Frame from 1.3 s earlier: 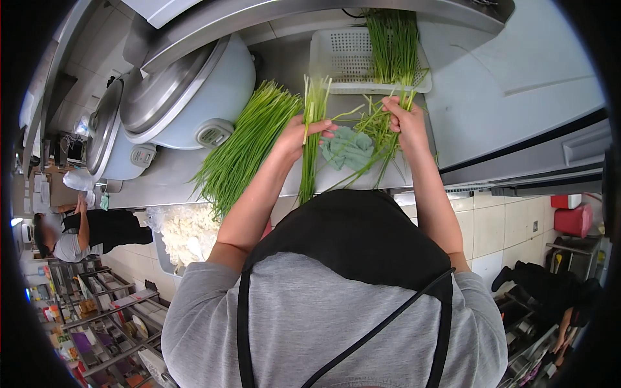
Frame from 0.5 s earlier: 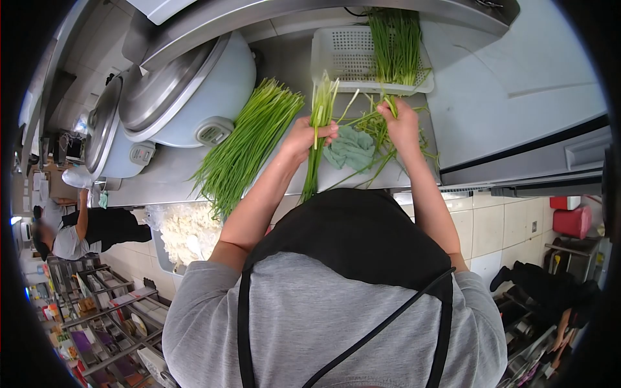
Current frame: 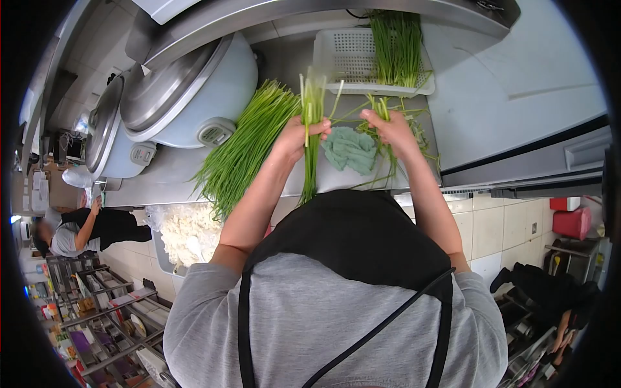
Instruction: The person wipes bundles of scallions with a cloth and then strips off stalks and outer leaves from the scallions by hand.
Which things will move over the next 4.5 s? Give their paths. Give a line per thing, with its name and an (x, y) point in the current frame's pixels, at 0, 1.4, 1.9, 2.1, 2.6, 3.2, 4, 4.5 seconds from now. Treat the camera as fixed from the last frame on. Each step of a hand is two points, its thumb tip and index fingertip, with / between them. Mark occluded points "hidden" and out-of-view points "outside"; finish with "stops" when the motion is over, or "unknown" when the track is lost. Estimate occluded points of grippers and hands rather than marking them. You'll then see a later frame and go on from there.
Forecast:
bunch of green scallions: (311, 131) (328, 135) (318, 134) (324, 135) (316, 137) (317, 141) (322, 137) (325, 133)
bunch of green scallions: (387, 136) (377, 135) (376, 134) (372, 136) (379, 140) (387, 139) (395, 139) (389, 138)
left hand: (329, 122)/(328, 122) (347, 130)/(346, 130) (337, 123)/(338, 125) (342, 127)/(341, 126) (337, 129)/(334, 128) (337, 134)/(333, 135) (343, 132)/(340, 132) (342, 126)/(342, 129)
right hand: (366, 114)/(374, 117) (381, 93)/(371, 97) (363, 103)/(360, 103) (352, 111)/(352, 112) (357, 116)/(360, 113) (373, 107)/(373, 107) (380, 110)/(385, 109) (373, 109)/(374, 112)

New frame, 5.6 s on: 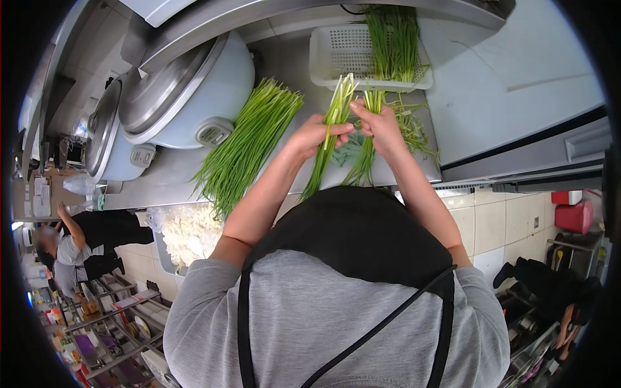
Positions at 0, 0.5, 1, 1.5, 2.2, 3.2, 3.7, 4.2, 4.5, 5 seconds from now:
bunch of green scallions: (331, 131) (326, 137) (323, 135) (274, 138) (321, 138) (324, 138) (312, 138) (328, 139) (314, 136) (326, 134)
bunch of green scallions: (370, 134) (371, 134) (371, 137) (380, 133) (365, 138) (374, 141) (389, 138) (391, 136) (389, 136) (375, 135)
left hand: (349, 124)/(349, 128) (346, 127)/(349, 130) (343, 123)/(344, 125) (285, 121)/(290, 124) (336, 134)/(338, 128) (342, 132)/(342, 130) (331, 129)/(332, 129) (348, 136)/(346, 131) (329, 126)/(330, 123) (343, 127)/(342, 125)
right hand: (359, 104)/(359, 107) (359, 100)/(359, 101) (356, 109)/(356, 109) (391, 88)/(388, 91) (344, 116)/(345, 114) (355, 115)/(357, 120) (382, 102)/(380, 105) (380, 99)/(381, 100) (374, 106)/(383, 100) (364, 105)/(354, 110)

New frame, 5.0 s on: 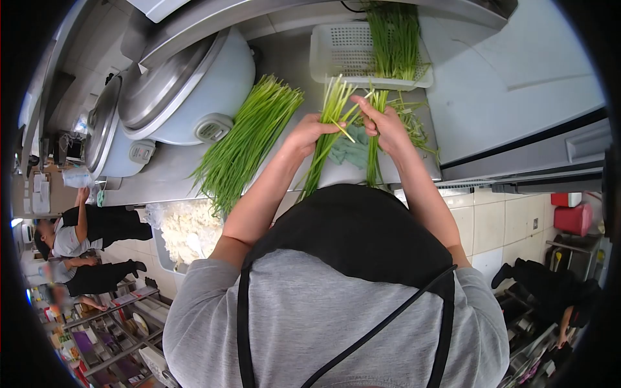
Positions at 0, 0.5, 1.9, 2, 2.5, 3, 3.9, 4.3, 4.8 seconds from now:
bunch of green scallions: (326, 131) (320, 129) (312, 128) (322, 128) stops
bunch of green scallions: (375, 132) (365, 134) (396, 133) (378, 133) (369, 131) (370, 131) (372, 133) (374, 133) (369, 131)
left hand: (343, 124)/(342, 122) (335, 115)/(335, 114) (328, 115)/(326, 110) (344, 120)/(341, 112) (337, 114)/(341, 115) (339, 117)/(340, 120) (340, 115)/(345, 120) (337, 117)/(338, 118) (340, 117)/(343, 120)
right hand: (364, 102)/(354, 108) (344, 113)/(347, 114) (406, 92)/(403, 93) (363, 101)/(364, 105) (357, 104)/(354, 105) (358, 100)/(358, 105) (358, 105)/(360, 108) (363, 102)/(362, 104) (368, 94)/(364, 98)

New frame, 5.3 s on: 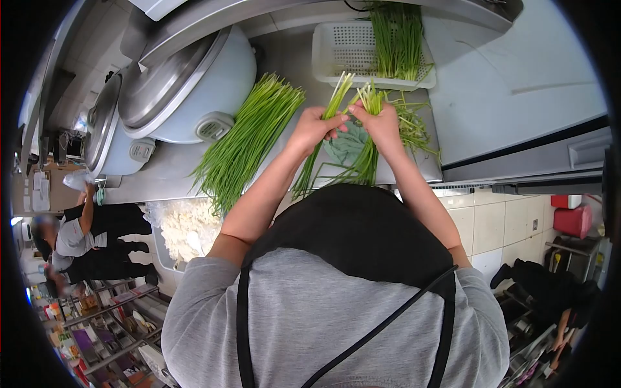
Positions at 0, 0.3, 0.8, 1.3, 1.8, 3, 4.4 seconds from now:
bunch of green scallions: (372, 131) (379, 131) (388, 132) (379, 127) (374, 126) (375, 127) (369, 132)
left hand: (345, 118)/(345, 119) (338, 112)/(340, 115) (340, 116)/(342, 120) (343, 110)/(350, 118) (338, 105)/(346, 111) (333, 103)/(343, 110) (340, 111)/(347, 117)
right hand: (357, 108)/(358, 108) (368, 101)/(370, 102) (378, 99)/(381, 106) (389, 86)/(382, 89) (378, 86)/(373, 89) (384, 86)/(378, 89) (358, 104)/(358, 103)

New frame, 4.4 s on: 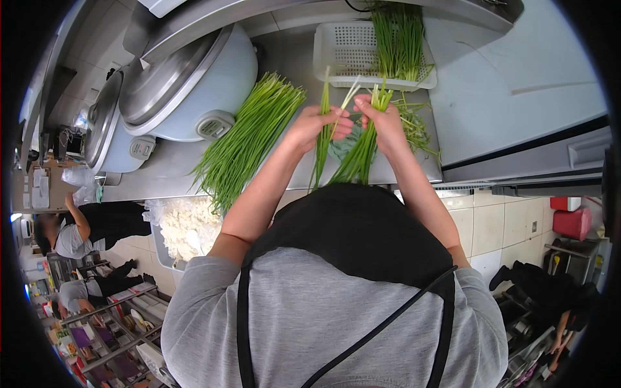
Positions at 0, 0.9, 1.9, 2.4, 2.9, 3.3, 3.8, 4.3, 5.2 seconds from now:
bunch of green scallions: (324, 126) (319, 118) (325, 127) (308, 124) (321, 125) (323, 125) (320, 124) (305, 128) (317, 127)
bunch of green scallions: (370, 131) (366, 135) (384, 131) (392, 132) (375, 130) (375, 132) (372, 135) (387, 133) (376, 134)
left hand: (341, 110)/(347, 117) (343, 107)/(342, 109) (344, 116)/(345, 120) (330, 113)/(329, 114) (340, 112)/(346, 119) (344, 117)/(347, 123) (339, 113)/(343, 119) (326, 119)/(329, 126) (337, 120)/(341, 126)
right hand: (359, 103)/(359, 102) (346, 114)/(348, 118) (386, 90)/(382, 92) (383, 97)/(386, 101) (381, 88)/(374, 97) (365, 100)/(363, 105) (356, 112)/(358, 111) (381, 98)/(382, 97) (363, 105)/(364, 105)

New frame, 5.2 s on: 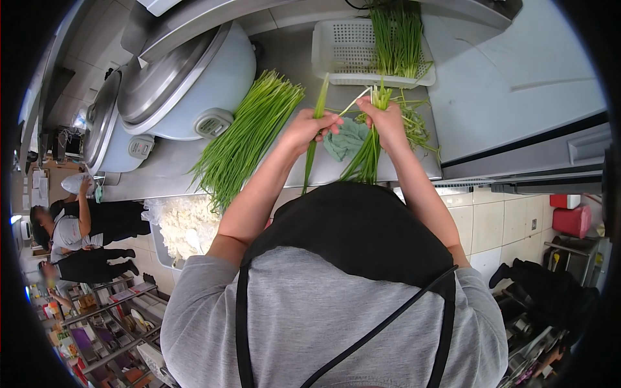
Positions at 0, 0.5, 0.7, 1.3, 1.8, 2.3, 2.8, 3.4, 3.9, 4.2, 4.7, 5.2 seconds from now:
bunch of green scallions: (315, 124) (307, 126) (297, 126) (313, 123) (333, 128) (333, 123) (325, 124) (320, 128) (299, 118) (330, 125) (332, 123) (336, 124)
bunch of green scallions: (375, 131) (382, 128) (387, 128) (385, 126) (371, 128) (372, 130) (377, 130) (387, 128) (393, 130) (382, 128) (376, 128) (373, 131)
left hand: (335, 117)/(339, 122) (328, 119)/(331, 126) (316, 120)/(320, 126) (332, 114)/(336, 122) (354, 118)/(356, 126) (347, 108)/(351, 116) (340, 110)/(343, 115) (336, 120)/(337, 126) (317, 109)/(314, 115) (344, 115)/(346, 122) (343, 109)/(349, 115) (344, 109)/(349, 112)
right hand: (362, 102)/(362, 102) (378, 95)/(375, 98) (387, 93)/(385, 96) (376, 97)/(376, 93) (354, 99)/(355, 98) (357, 104)/(359, 103) (363, 104)/(365, 103) (384, 94)/(384, 93) (382, 97)/(387, 99) (368, 95)/(372, 102) (367, 97)/(364, 98) (360, 105)/(358, 101)

